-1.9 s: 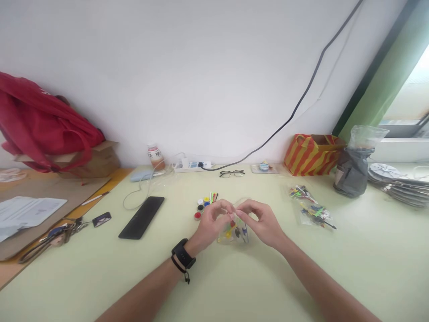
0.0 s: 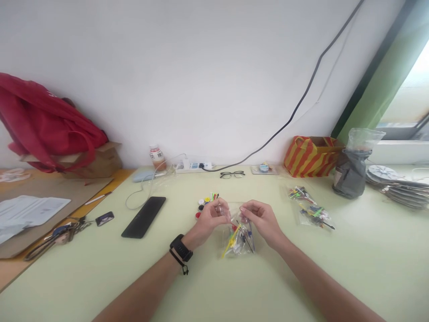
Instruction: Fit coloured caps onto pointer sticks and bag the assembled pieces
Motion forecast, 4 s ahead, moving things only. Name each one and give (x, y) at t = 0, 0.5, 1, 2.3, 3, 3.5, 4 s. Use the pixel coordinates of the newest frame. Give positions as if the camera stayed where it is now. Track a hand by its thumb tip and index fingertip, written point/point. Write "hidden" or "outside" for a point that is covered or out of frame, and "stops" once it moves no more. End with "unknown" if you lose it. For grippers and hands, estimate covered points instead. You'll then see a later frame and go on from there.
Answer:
clear plastic bag of assembled pointers: (239, 236) (232, 239) (234, 235) (233, 229) (231, 227) (232, 231) (235, 244)
left hand: (230, 221)/(227, 212) (226, 207)/(224, 206) (224, 206)/(227, 206) (226, 207)/(225, 206) (225, 206)/(225, 207) (228, 209)/(228, 207) (234, 223)/(231, 219)
right hand: (240, 209)/(241, 214) (240, 211)/(239, 214) (250, 205)/(245, 208) (245, 207)/(244, 207) (245, 208)/(243, 209) (244, 212)/(242, 206) (238, 219)/(238, 223)

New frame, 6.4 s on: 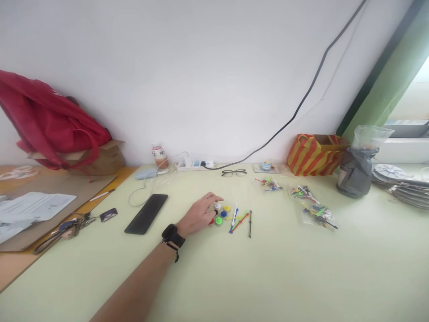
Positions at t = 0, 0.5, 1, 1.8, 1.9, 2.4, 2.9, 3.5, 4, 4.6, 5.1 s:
white round cap: (218, 206) (219, 203) (220, 205) hidden hidden hidden (225, 206) (226, 231) (228, 229) (232, 220) (235, 218)
blue round cap: (224, 214) (229, 213) (229, 213) (229, 213) (229, 213) (229, 213) (229, 213) (231, 210) (237, 203) stops
yellow round cap: (227, 208) (229, 207) (229, 207) (229, 207) (229, 207) (229, 207) (229, 207) (233, 204) (235, 198) stops
green round cap: (219, 221) (226, 221) (226, 221) (224, 217) (224, 216) (223, 213) hidden hidden hidden (214, 204) hidden
black round cap: (216, 213) (215, 212) (218, 210) (220, 210) (220, 210) hidden hidden hidden (212, 199) stops
white pointer stick: (234, 216) (234, 216) (234, 216) (241, 207) (240, 209) (245, 206) (247, 206) (240, 211) (234, 212) (244, 210) (230, 221)
green pointer stick: (242, 217) (242, 217) (242, 217) (251, 216) (251, 215) (253, 212) (251, 206) stops
black pointer stick: (250, 224) (250, 224) (250, 224) (253, 218) (255, 216) (255, 213) (255, 211) (260, 216) hidden hidden hidden
left hand: (210, 212)/(225, 203) (223, 212)/(225, 200) (213, 216)/(224, 204) (229, 221)/(234, 210) (229, 217)/(233, 208) (225, 216)/(232, 213) (218, 208)/(227, 206) (227, 218)/(232, 221) (229, 232)/(230, 231) (236, 225)/(234, 223) (240, 224)/(239, 220)

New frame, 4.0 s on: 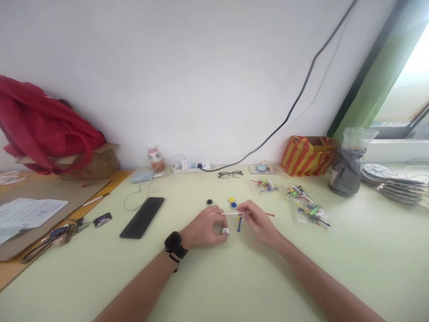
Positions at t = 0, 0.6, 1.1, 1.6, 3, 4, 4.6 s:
white round cap: (225, 231) (229, 222) (232, 219) (231, 218) (229, 213) (236, 217) (234, 213)
white pointer stick: (231, 214) (241, 211) (227, 222) (229, 220) (226, 215) (236, 221) (234, 212)
left hand: (226, 234)/(227, 233) (233, 226)/(231, 224) (237, 225)/(236, 221) (236, 224)/(234, 219) (235, 218)/(228, 214) (235, 218)/(235, 218) (235, 217)/(233, 215)
right hand: (244, 212)/(238, 213) (251, 208)/(244, 206) (238, 220)/(236, 218) (242, 217)/(239, 215) (238, 216)/(237, 211) (244, 210)/(241, 207) (242, 210)/(249, 224)

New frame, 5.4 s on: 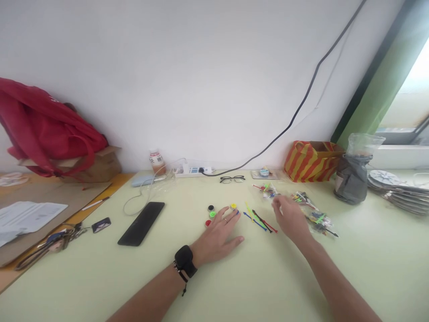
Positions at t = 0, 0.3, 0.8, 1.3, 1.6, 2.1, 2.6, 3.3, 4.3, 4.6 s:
white round cap: (265, 211) (273, 208) hidden hidden hidden (274, 212) stops
blue round cap: (237, 212) (234, 224) (234, 230) (235, 226) (234, 223) (236, 225) (236, 228) (237, 221) (244, 220) (266, 200)
white pointer stick: (264, 211) (272, 208) hidden hidden hidden (275, 212) stops
blue pointer stick: (255, 221) (255, 221) (253, 218) (264, 216) (256, 216) (247, 226) (245, 229) (243, 224) (247, 221) (268, 201)
left hand: (242, 241)/(245, 216) (235, 231)/(242, 222) (236, 235)/(238, 232) (240, 232)/(238, 227) (241, 233)/(238, 222) (242, 231)/(242, 225) (240, 234)/(241, 230) (238, 225)/(237, 220) (241, 231)/(240, 219) (223, 216)/(226, 210)
right hand: (275, 205)/(274, 208) (272, 211)/(270, 213) (260, 223)/(257, 226) (267, 215)/(264, 216) (252, 215)/(249, 217) (243, 227)/(240, 224) (242, 231)/(241, 224) (249, 219)/(243, 211) (245, 220)/(245, 224) (269, 203)/(266, 200)

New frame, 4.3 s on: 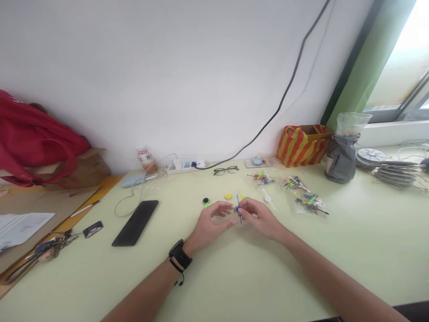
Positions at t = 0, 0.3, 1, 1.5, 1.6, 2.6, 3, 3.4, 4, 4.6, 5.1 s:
blue round cap: (238, 209) (259, 188) (258, 193) (258, 198) stops
yellow round cap: (228, 196) (228, 196) (228, 196) (229, 197) (230, 198) (228, 209) (232, 216) (233, 217) (231, 214) (231, 216) (229, 219)
blue pointer stick: (239, 210) (260, 189) (257, 193) (255, 198) stops
yellow pointer stick: (241, 194) (241, 194) (241, 194) hidden hidden (236, 214) (229, 218) stops
left hand: (235, 220)/(234, 209) (218, 208)/(220, 202) (231, 222)/(236, 205) (224, 221)/(237, 201) (223, 222)/(238, 203) (236, 222)/(232, 208) (238, 223)/(239, 217) (238, 224)/(239, 216) (237, 223)/(236, 214) (235, 222)/(236, 215) (232, 222)/(231, 221)
right hand: (239, 209)/(240, 213) (262, 190)/(259, 188) (248, 206)/(243, 201) (240, 217)/(238, 221) (240, 217)/(239, 223) (245, 215)/(242, 219) (238, 221)/(241, 220) (239, 221)/(242, 220) (242, 211)/(241, 215) (242, 212)/(239, 215) (241, 215)/(239, 218)

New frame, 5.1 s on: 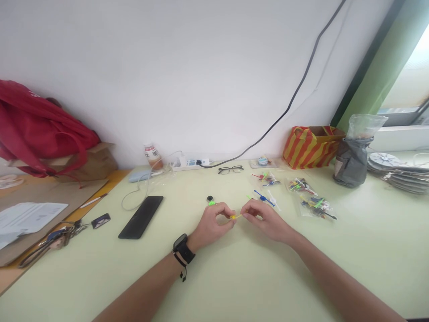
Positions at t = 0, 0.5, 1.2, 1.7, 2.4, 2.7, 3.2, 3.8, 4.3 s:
yellow round cap: (233, 217) (239, 214) (234, 205) (226, 198) (240, 210) (260, 189) (257, 204) stops
green round cap: (212, 203) (212, 203) (212, 203) (212, 203) (212, 203) (212, 203) (214, 205) (231, 209) (231, 209)
yellow pointer stick: (235, 217) (241, 221) (233, 206) (227, 198) (240, 210) (257, 186) (259, 205) (263, 205) (263, 205)
green pointer stick: hidden hidden (251, 197) (235, 209) (222, 228) stops
black pointer stick: hidden hidden (255, 202) (240, 212) (229, 228) stops
left hand: (236, 221)/(235, 220) (240, 220)/(239, 213) (236, 210)/(232, 206) (227, 203)/(223, 199) (238, 215)/(237, 207) (209, 191)/(209, 190) (215, 207)/(216, 206) (218, 228)/(224, 228) (219, 229)/(225, 229)
right hand: (245, 214)/(243, 218) (249, 205)/(244, 203) (256, 201)/(261, 207) (245, 219)/(242, 223) (243, 210)/(241, 211) (264, 194)/(260, 191) (262, 207)/(260, 208) (239, 230)/(232, 223) (244, 222)/(241, 220)

